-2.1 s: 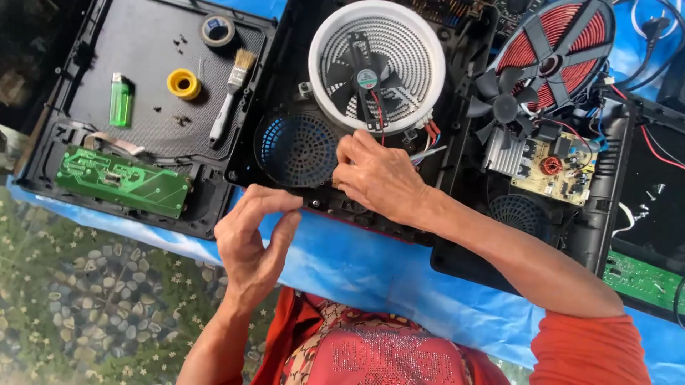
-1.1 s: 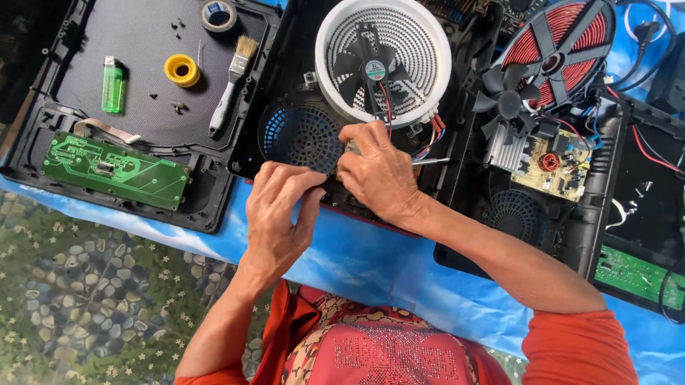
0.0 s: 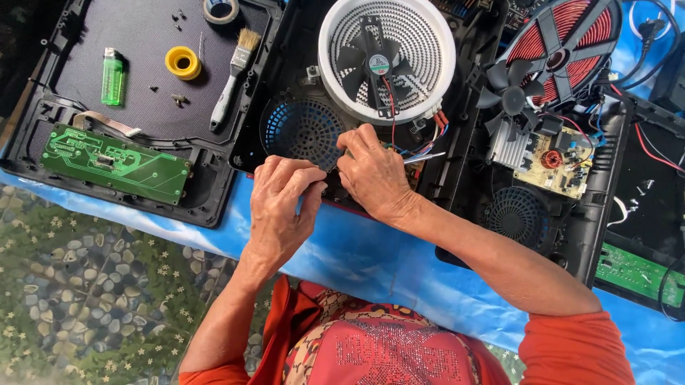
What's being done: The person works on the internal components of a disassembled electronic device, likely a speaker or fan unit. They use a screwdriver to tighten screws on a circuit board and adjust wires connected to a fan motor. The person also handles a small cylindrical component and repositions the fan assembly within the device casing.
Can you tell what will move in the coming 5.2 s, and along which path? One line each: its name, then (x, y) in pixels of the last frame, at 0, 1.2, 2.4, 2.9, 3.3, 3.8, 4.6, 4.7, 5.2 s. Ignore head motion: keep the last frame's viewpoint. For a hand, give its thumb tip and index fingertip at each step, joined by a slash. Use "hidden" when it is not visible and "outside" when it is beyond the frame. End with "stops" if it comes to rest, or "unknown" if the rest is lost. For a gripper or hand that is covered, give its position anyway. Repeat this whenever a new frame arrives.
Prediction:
left hand: (321, 179)/(323, 176) (324, 183)/(324, 183) (360, 209)/(337, 189) (368, 217)/(334, 181) (369, 219)/(333, 183) stops
right hand: (337, 165)/(349, 170) (341, 176)/(338, 163) (347, 173)/(342, 170) (349, 171)/(348, 172) (351, 178)/(349, 175) (348, 169)/(350, 171) (346, 169)/(349, 171) (342, 167)/(348, 171) (346, 175)/(344, 174)

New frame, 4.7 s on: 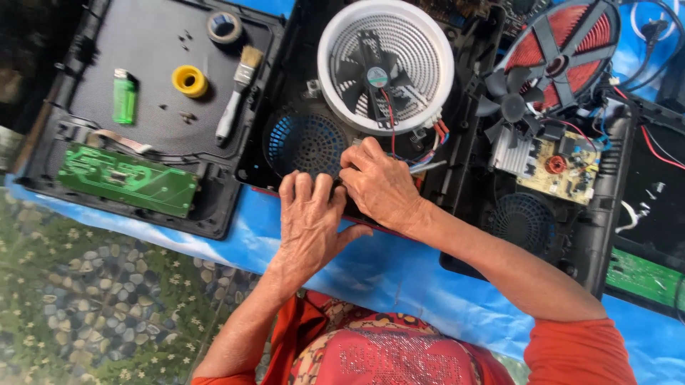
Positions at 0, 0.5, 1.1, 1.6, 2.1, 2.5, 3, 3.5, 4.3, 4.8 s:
short screwdriver with olive-gold handle: hidden (351, 166) (356, 160) (384, 199) (386, 202) hidden hidden hidden hidden hidden
left hand: (367, 231)/(334, 197) (371, 229)/(332, 196) (373, 227)/(334, 197) (331, 186)/(335, 190) (344, 188)/(344, 192) (342, 166)/(360, 147) (342, 163)/(362, 141) (326, 150)/(363, 141) (322, 149)/(359, 140) (320, 150)/(356, 138)
right hand: (345, 177)/(350, 181) (349, 185)/(347, 184) (347, 182)/(350, 182) (339, 188)/(334, 192) (349, 185)/(347, 189) (376, 168)/(379, 172) (364, 177)/(367, 180) (350, 178)/(354, 177) (343, 179)/(351, 181) (341, 180)/(350, 182)

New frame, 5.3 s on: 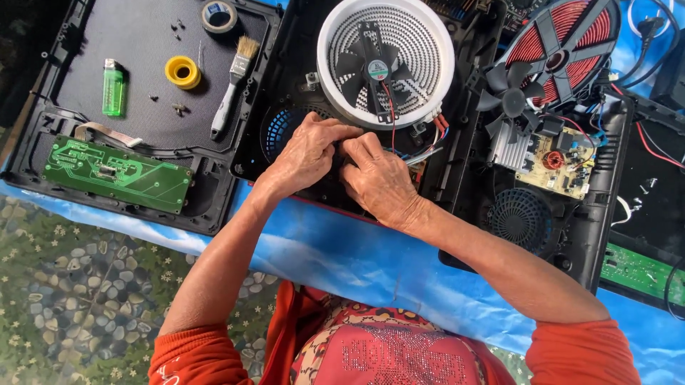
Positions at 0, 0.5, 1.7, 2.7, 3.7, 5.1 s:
white-sleeved wire leads: (424, 156) (424, 156) (413, 196) (426, 67) (428, 84) (428, 84)
left hand: (325, 146)/(365, 134) (335, 141)/(359, 130) (411, 209)/(398, 211) (368, 162)/(371, 164) (329, 173)/(335, 171) (318, 189)/(327, 186)
right hand: (344, 172)/(354, 175) (355, 167)/(355, 168) (423, 218)/(412, 207) (408, 114)/(404, 110) (353, 174)/(361, 174) (347, 180)/(359, 181)

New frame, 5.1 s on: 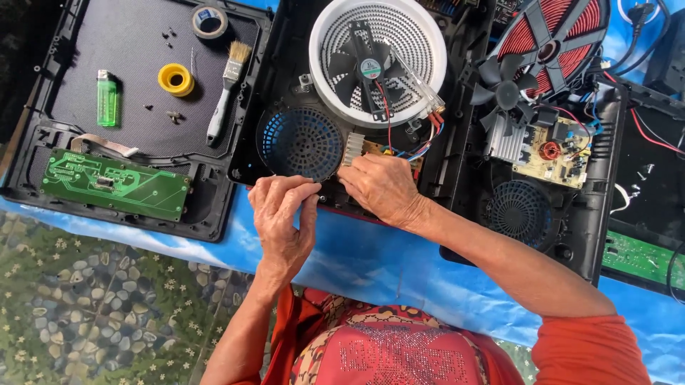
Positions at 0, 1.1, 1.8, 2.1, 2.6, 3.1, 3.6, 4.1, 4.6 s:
left hand: (313, 189)/(321, 186) (349, 208)/(336, 191) (372, 220)/(335, 187) (370, 223)/(333, 190) (368, 223)/(335, 187) (365, 222)/(334, 187) (352, 214)/(324, 196) (338, 204)/(332, 192) (334, 201)/(331, 193)

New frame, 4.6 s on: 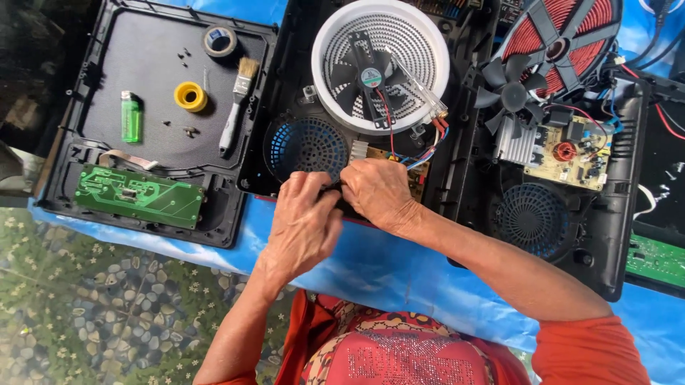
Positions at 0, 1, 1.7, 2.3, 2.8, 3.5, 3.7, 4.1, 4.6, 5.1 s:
left hand: (337, 209)/(335, 201) (342, 207)/(338, 197) (343, 208)/(338, 195) (343, 207)/(340, 205) (339, 202)/(335, 210) (332, 200)/(339, 186) (334, 188)/(342, 181) (340, 188)/(345, 193) (334, 168)/(347, 158) (339, 216)/(335, 202)
right hand: (340, 185)/(359, 190) (346, 187)/(356, 188) (345, 186)/(356, 189) (347, 191)/(354, 187) (349, 191)/(356, 188) (342, 187)/(343, 186) (340, 184)/(331, 179) (343, 188)/(340, 190) (356, 178)/(361, 180) (344, 182)/(353, 182)

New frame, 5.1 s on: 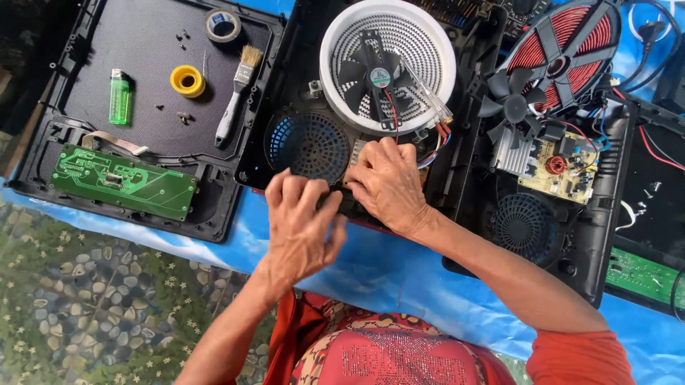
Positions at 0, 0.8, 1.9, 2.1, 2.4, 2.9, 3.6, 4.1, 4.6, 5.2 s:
left hand: (342, 214)/(338, 200) (328, 220)/(330, 201) (328, 219)/(333, 202) (328, 219)/(333, 202) (331, 218)/(334, 200) (338, 218)/(339, 199) (346, 220)/(341, 197) (355, 220)/(340, 196) (371, 222)/(341, 191) (379, 226)/(339, 189)
right hand: (347, 180)/(356, 181) (340, 170)/(348, 178) (339, 184)/(348, 181) (328, 167)/(344, 176) (329, 182)/(345, 180) (334, 182)/(349, 181) (338, 176)/(350, 179) (337, 178)/(350, 181) (341, 175)/(353, 180) (349, 183)/(348, 182)

